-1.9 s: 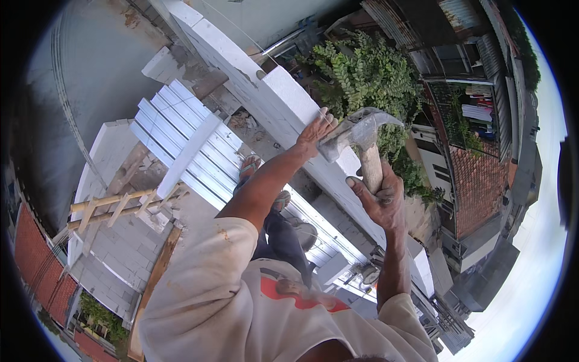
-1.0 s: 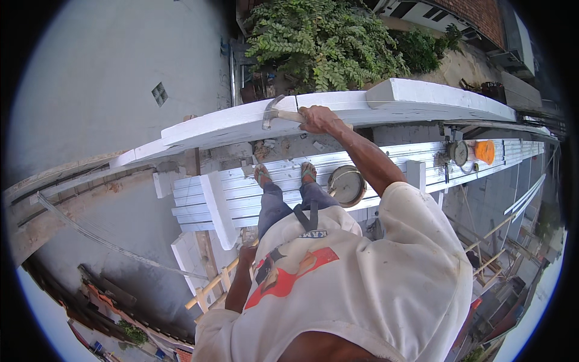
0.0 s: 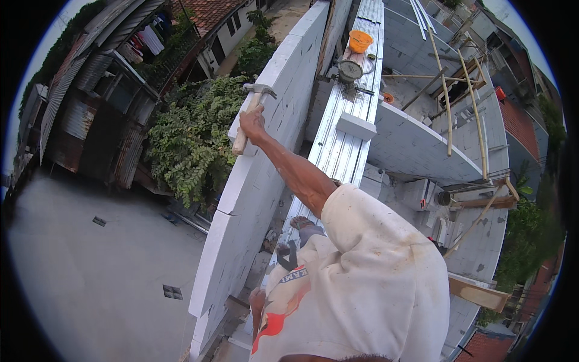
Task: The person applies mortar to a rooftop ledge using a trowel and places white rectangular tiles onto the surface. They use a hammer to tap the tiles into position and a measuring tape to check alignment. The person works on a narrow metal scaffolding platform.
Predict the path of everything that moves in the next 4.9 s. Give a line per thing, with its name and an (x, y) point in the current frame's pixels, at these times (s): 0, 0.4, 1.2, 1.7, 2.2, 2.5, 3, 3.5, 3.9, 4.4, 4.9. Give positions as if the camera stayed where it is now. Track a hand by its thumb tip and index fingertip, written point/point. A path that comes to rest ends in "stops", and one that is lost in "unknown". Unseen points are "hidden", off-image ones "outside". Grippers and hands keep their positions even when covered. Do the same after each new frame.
claw hammer with wooden handle: (251, 110) (241, 120) stops
yellow and black tape measure: (372, 57) (372, 57) (372, 57) (372, 57) (372, 57) (372, 57) (372, 57) (372, 57) (372, 57) (370, 59) (388, 66)
left hand: (264, 286)/(264, 287) (269, 292)/(270, 293) (279, 221)/(273, 229) (306, 178)/(298, 188) (304, 159)/(299, 172) (322, 126)/(317, 134) (343, 107)/(337, 111) (355, 107)/(342, 118) (372, 114)/(355, 120) (375, 106)/(364, 113) (373, 103)/(365, 110)
right hand: (241, 112)/(255, 109) (244, 160)/(253, 149) (362, 263)/(362, 254) (347, 262)/(349, 259) (392, 192)/(391, 187) (405, 168)/(404, 163) (397, 115)/(391, 117) (390, 93)/(393, 98) (380, 73)/(380, 73) (376, 61)/(370, 56) (387, 69)/(392, 70)

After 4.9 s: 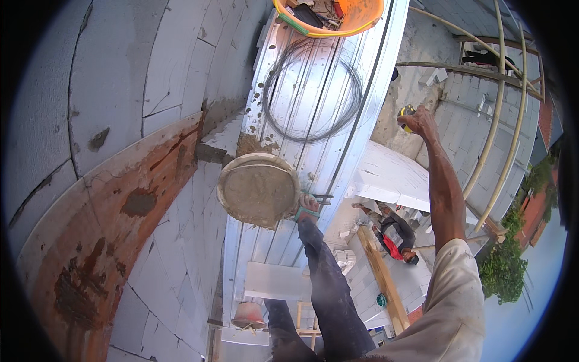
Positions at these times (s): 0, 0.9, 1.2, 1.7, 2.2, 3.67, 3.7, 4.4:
yellow and black tape measure: (407, 119) outside outside outside outside (207, 347) (207, 347) outside
left hand: (289, 318)/(276, 316) outside/(238, 354) outside outside outside outside/(262, 361) outside/(262, 361) (258, 357)/(258, 356)
right hand: (401, 121)/(416, 116) outside/(229, 358) outside outside outside (213, 347)/(207, 340) (213, 347)/(206, 341) (212, 360)/(206, 354)

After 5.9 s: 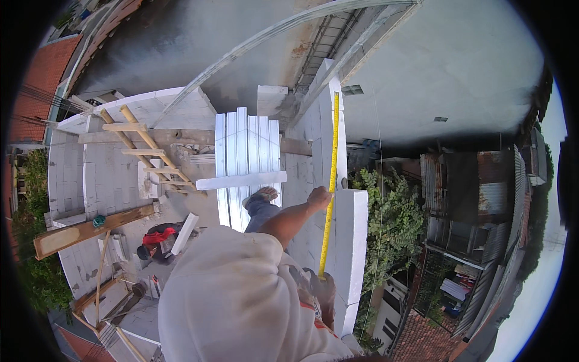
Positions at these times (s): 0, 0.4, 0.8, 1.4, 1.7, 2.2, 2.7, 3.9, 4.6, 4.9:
yellow and black tape measure: (321, 281) (338, 232) (341, 204) (332, 215) (331, 214) (333, 214) (334, 215) (324, 219) (286, 198) (280, 164)
left hand: (333, 199)/(327, 202) (252, 195)/(249, 195) (194, 199)/(193, 196) (181, 196)/(181, 199) (189, 190)/(187, 190) (197, 183)/(195, 182) (201, 187)/(200, 188) (215, 191)/(213, 192) (252, 236)/(245, 216) (255, 234)/(246, 217)
right hand: (315, 279)/(323, 273) (331, 231)/(337, 226) (333, 205)/(339, 201) (322, 219)/(333, 214) (321, 218)/(333, 213) (325, 216)/(329, 213) (322, 216)/(332, 212) (314, 222)/(324, 216) (281, 205)/(287, 195) (278, 170)/(284, 163)

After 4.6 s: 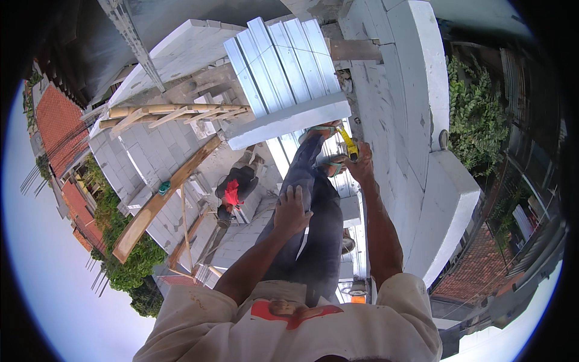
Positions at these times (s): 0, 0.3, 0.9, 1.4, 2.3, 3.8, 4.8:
yellow and black tape measure: (353, 152) (336, 91) (292, 74) stops
pointed mortar trowel: hidden hidden hidden hidden (338, 259) (334, 265) (405, 295)
left hand: (310, 213)/(297, 187) (313, 209)/(299, 187) (310, 208)/(296, 189) (308, 188)/(306, 164) (356, 177)/(361, 160) (305, 196)/(331, 174) (298, 192)/(315, 165)
right hand: (348, 158)/(354, 140) (335, 99)/(342, 85) (316, 91)/(319, 81) (355, 244)/(355, 235) (277, 239)/(281, 236) (312, 241)/(312, 239) (387, 274)/(389, 279)

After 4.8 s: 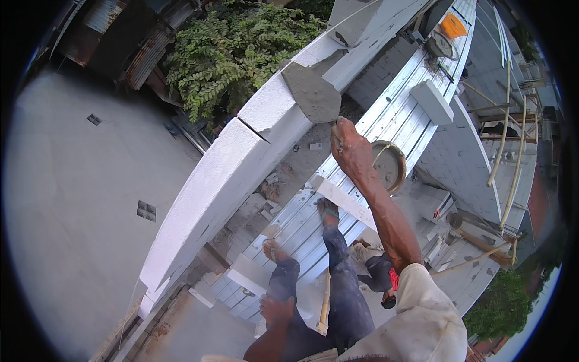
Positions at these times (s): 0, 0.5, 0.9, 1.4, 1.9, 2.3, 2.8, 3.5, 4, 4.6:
pointed mortar trowel: (317, 98) (278, 112) (225, 191) (179, 246) (199, 265) (356, 209) (390, 173) (270, 205) (207, 173) (290, 222)
left hand: (292, 299)/(262, 298) (292, 300)/(265, 298) (294, 300)/(269, 298) (295, 301)/(270, 299) (295, 300)/(272, 296) (295, 301)/(267, 298) (283, 299)/(254, 290) (289, 296)/(264, 291) (292, 298)/(269, 296) (289, 296)/(263, 291)
right hand: (334, 137)/(339, 124) (311, 138)/(297, 149) (264, 212)/(281, 216) (248, 271)/(250, 262) (250, 280)/(242, 268) (352, 242)/(355, 242) (381, 186)/(385, 187) (320, 238)/(319, 226) (281, 181)/(271, 156) (304, 259)/(309, 247)

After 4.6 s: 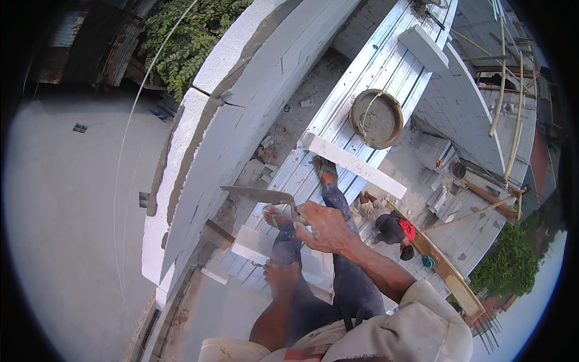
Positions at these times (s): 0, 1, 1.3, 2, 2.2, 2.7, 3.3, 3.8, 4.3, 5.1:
pointed mortar trowel: (265, 195) (382, 139) (361, 100) (254, 24) (204, 136) (387, 138) (382, 136) (350, 36) outside (398, 114)
right hand: (298, 229)/(301, 215) (384, 160)/(384, 166) (378, 145)/(375, 135) (309, 58)/(308, 48) (276, 151)/(264, 128) (387, 152)/(390, 155) (381, 145)/(382, 150) (387, 77)/(397, 73) outside/(391, 7) (405, 138)/(408, 138)

